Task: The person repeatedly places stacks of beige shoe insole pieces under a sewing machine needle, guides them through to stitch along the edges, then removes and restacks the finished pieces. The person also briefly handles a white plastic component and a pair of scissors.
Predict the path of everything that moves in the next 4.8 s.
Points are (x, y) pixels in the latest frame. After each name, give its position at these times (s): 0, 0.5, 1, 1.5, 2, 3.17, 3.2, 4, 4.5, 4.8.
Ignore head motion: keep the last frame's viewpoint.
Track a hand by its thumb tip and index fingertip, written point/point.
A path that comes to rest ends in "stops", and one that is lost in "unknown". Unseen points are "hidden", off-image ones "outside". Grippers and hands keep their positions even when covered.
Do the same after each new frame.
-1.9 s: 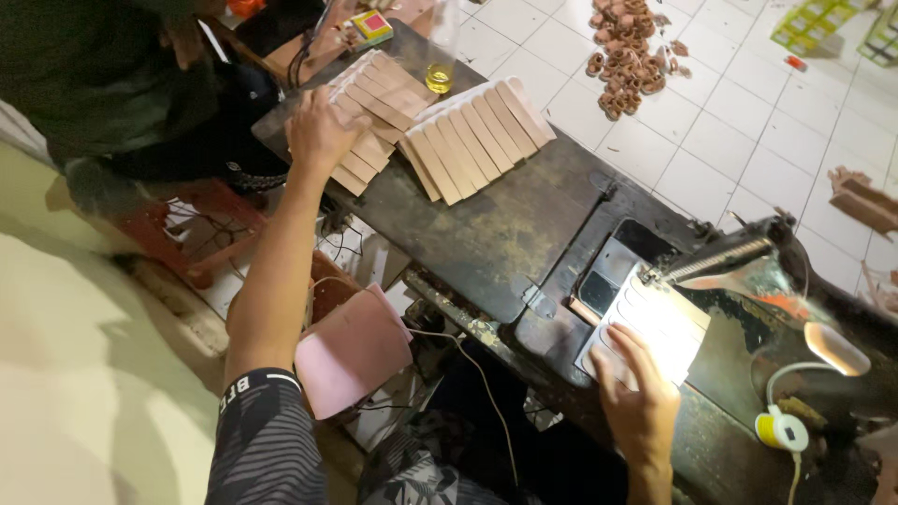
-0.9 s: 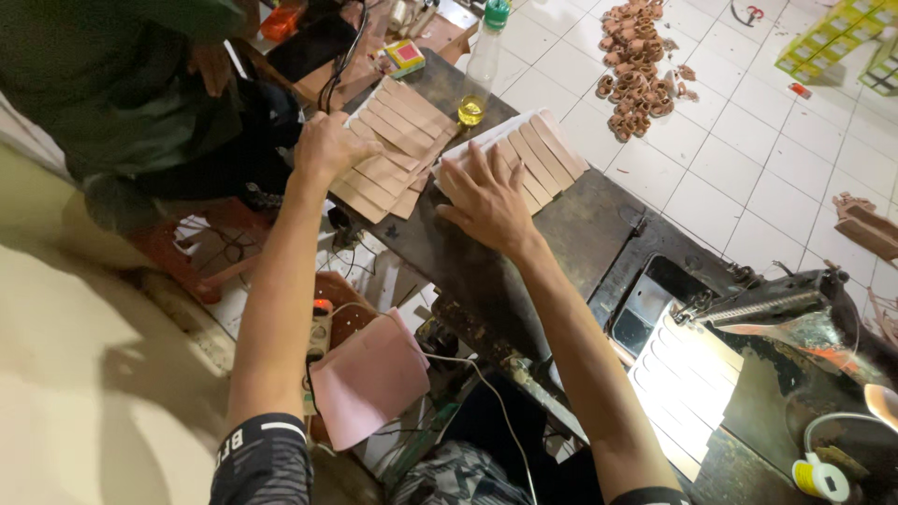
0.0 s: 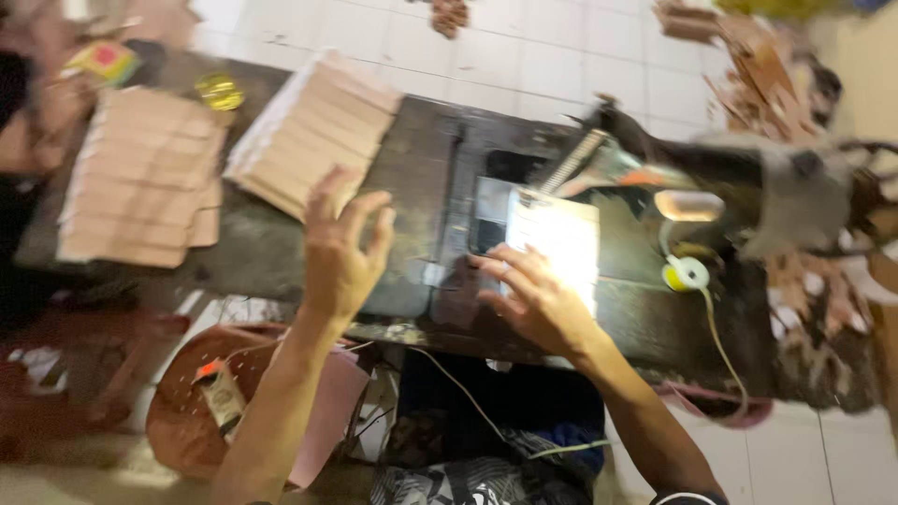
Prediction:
sheet of beige strips on white backing: (556, 255) (549, 274) (563, 202) (562, 201) (558, 199) (547, 202) (547, 201) (529, 174) (507, 163) (503, 163)
left hand: (389, 216)/(381, 200) (524, 219)/(532, 193) (519, 218)/(525, 176) (519, 220)/(529, 195) (519, 219)/(529, 195) (521, 219)/(531, 197) (521, 218)/(531, 197) (523, 217)/(529, 198) (519, 229)/(517, 200) (518, 234)/(514, 204)
right hand: (485, 301)/(478, 263) (562, 209)/(568, 202) (577, 245)/(603, 209) (585, 232)/(586, 203) (581, 215)/(584, 201) (570, 208)/(574, 224) (570, 209)/(575, 227) (572, 201)/(565, 198) (567, 204)/(558, 201) (569, 205)/(560, 205)

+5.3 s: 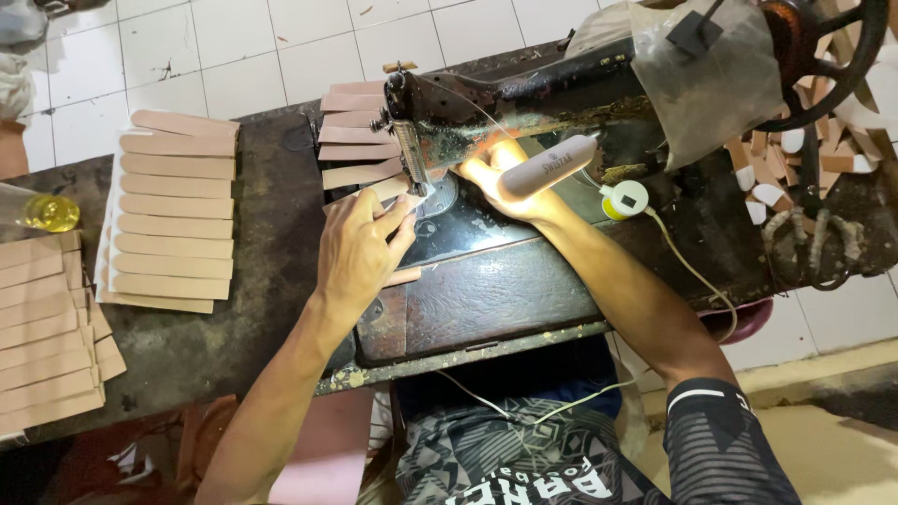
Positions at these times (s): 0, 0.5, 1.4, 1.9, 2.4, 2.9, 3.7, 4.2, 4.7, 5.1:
sheet of beige strips on white backing: (362, 151) (373, 172) (367, 192) (376, 204) (349, 197) (331, 206) (358, 243) (365, 245) (363, 245) (368, 255)
left hand: (411, 221)/(407, 199) (407, 119)/(368, 91) (354, 193)/(322, 170) (383, 199)/(359, 131) (290, 184)/(272, 154) (399, 214)/(403, 171) (425, 227)/(401, 179) (430, 224)/(401, 178) (427, 222)/(400, 175) (423, 215)/(384, 178)
right hand: (462, 164)/(463, 174) (464, 155)/(484, 172) (457, 163)/(477, 176) (458, 164)/(488, 181) (455, 165)/(496, 177) (454, 165)/(483, 183) (453, 173)/(472, 179) (451, 173)/(475, 183) (456, 164)/(481, 181) (456, 166)/(494, 177)

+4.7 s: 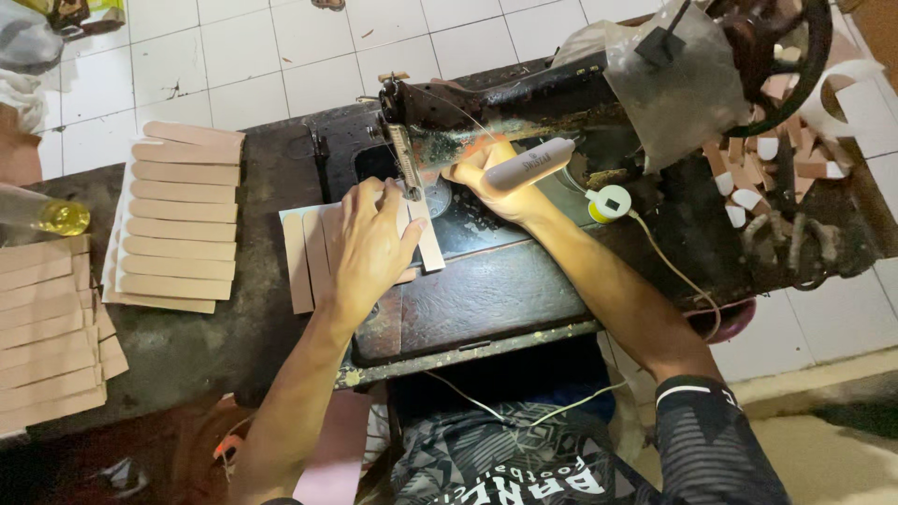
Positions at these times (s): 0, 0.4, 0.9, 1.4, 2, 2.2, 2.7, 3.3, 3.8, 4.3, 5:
sheet of beige strips on white backing: (359, 247) (364, 256) (463, 243) (437, 271) (462, 258) (464, 255) (466, 252) (465, 245) stops
left hand: (421, 225)/(395, 181) (416, 218)/(380, 184) (431, 268)/(429, 262) (403, 236)/(401, 206) (418, 237)/(407, 206) (418, 234)/(407, 206) (418, 233)/(407, 210) (417, 227)/(409, 205) (414, 224)/(405, 182) (412, 217)/(408, 177) (411, 216)/(410, 178)
right hand: (448, 170)/(472, 186) (447, 172)/(484, 183) (454, 166)/(472, 182) (453, 168)/(466, 177) (448, 177)/(467, 188) (446, 177)/(460, 185) (454, 172)/(454, 175) (456, 158)/(469, 171) (462, 164)/(486, 181) (458, 168)/(473, 186) (462, 168)/(474, 183)

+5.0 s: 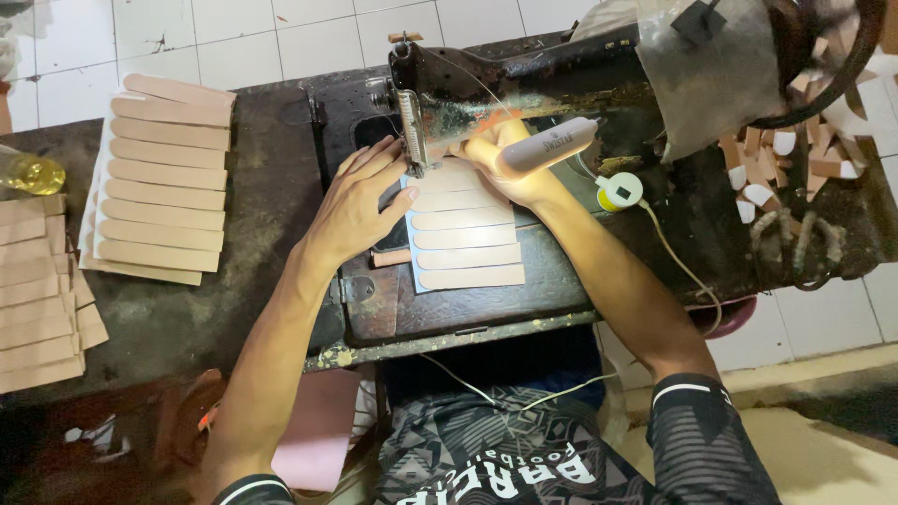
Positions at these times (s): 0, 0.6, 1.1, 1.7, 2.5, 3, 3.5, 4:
sheet of beige strips on white backing: (462, 222) (465, 218) (440, 161) (436, 157) (387, 139) (366, 139) (364, 147) (378, 163)
left hand: (411, 194)/(412, 154) (416, 192)/(410, 153) (399, 180)/(405, 150) (394, 179)/(408, 154) (402, 184)/(402, 163) (421, 199)/(396, 170) (423, 208)/(399, 180) (393, 111)/(389, 75)
right hand: (467, 146)/(478, 163) (465, 145)/(481, 160) (463, 145)/(490, 167) (461, 148)/(476, 168) (454, 150)/(473, 162) (454, 152)/(466, 162) (456, 154)/(453, 158) (457, 149)/(464, 156)

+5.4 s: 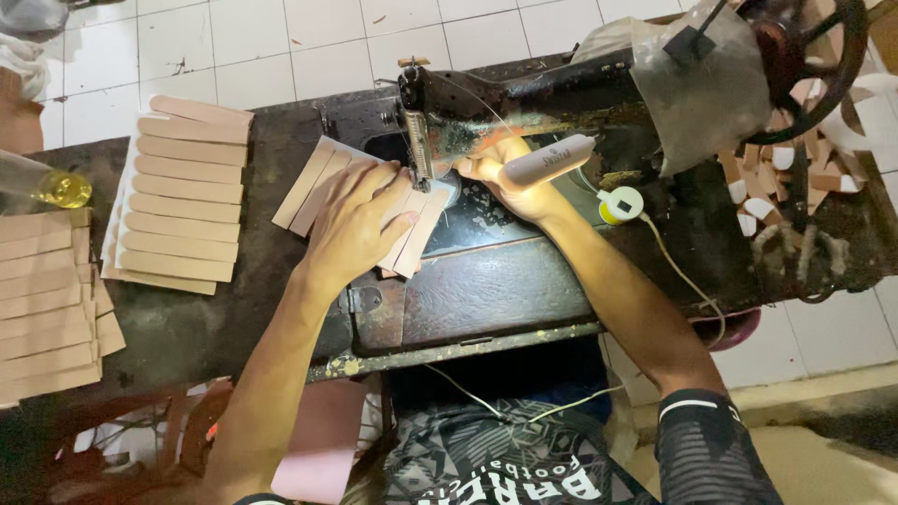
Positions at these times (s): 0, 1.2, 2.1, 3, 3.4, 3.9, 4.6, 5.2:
sheet of beige strips on white backing: (362, 208) (383, 230) (379, 223) (471, 245) (465, 242) (468, 233) stops
left hand: (412, 218)/(407, 173) (432, 220)/(405, 178) (429, 219)/(407, 175) (424, 219)/(404, 183) stops
right hand: (457, 163)/(465, 161) (460, 167)/(448, 151) (462, 167)/(454, 154) (468, 160)/(477, 170) (464, 168)/(461, 169) (461, 169)/(470, 177) (466, 155)/(456, 153) (473, 155)/(484, 169)

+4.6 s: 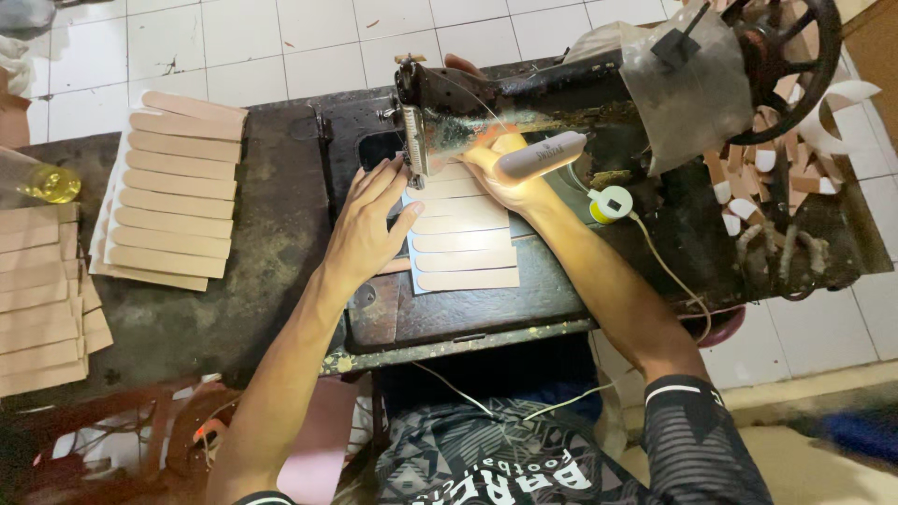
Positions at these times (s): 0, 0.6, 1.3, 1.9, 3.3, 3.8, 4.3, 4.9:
sheet of beige strips on white backing: (462, 227) (461, 229) (459, 220) (462, 216) (403, 160) (378, 159) (381, 177) (384, 204)
left hand: (419, 210)/(407, 163) (418, 210)/(408, 165) (416, 203)/(412, 163) (418, 199)/(410, 160) (403, 194)/(405, 171) (421, 213)/(399, 183) (435, 236)/(410, 207) (400, 134)/(383, 110)
right hand: (460, 153)/(449, 152) (466, 154)/(477, 169) (460, 160)/(488, 178) (456, 159)/(470, 170) (459, 166)/(459, 166) (458, 164)/(463, 166) (454, 164)/(465, 172) (453, 165)/(459, 166)

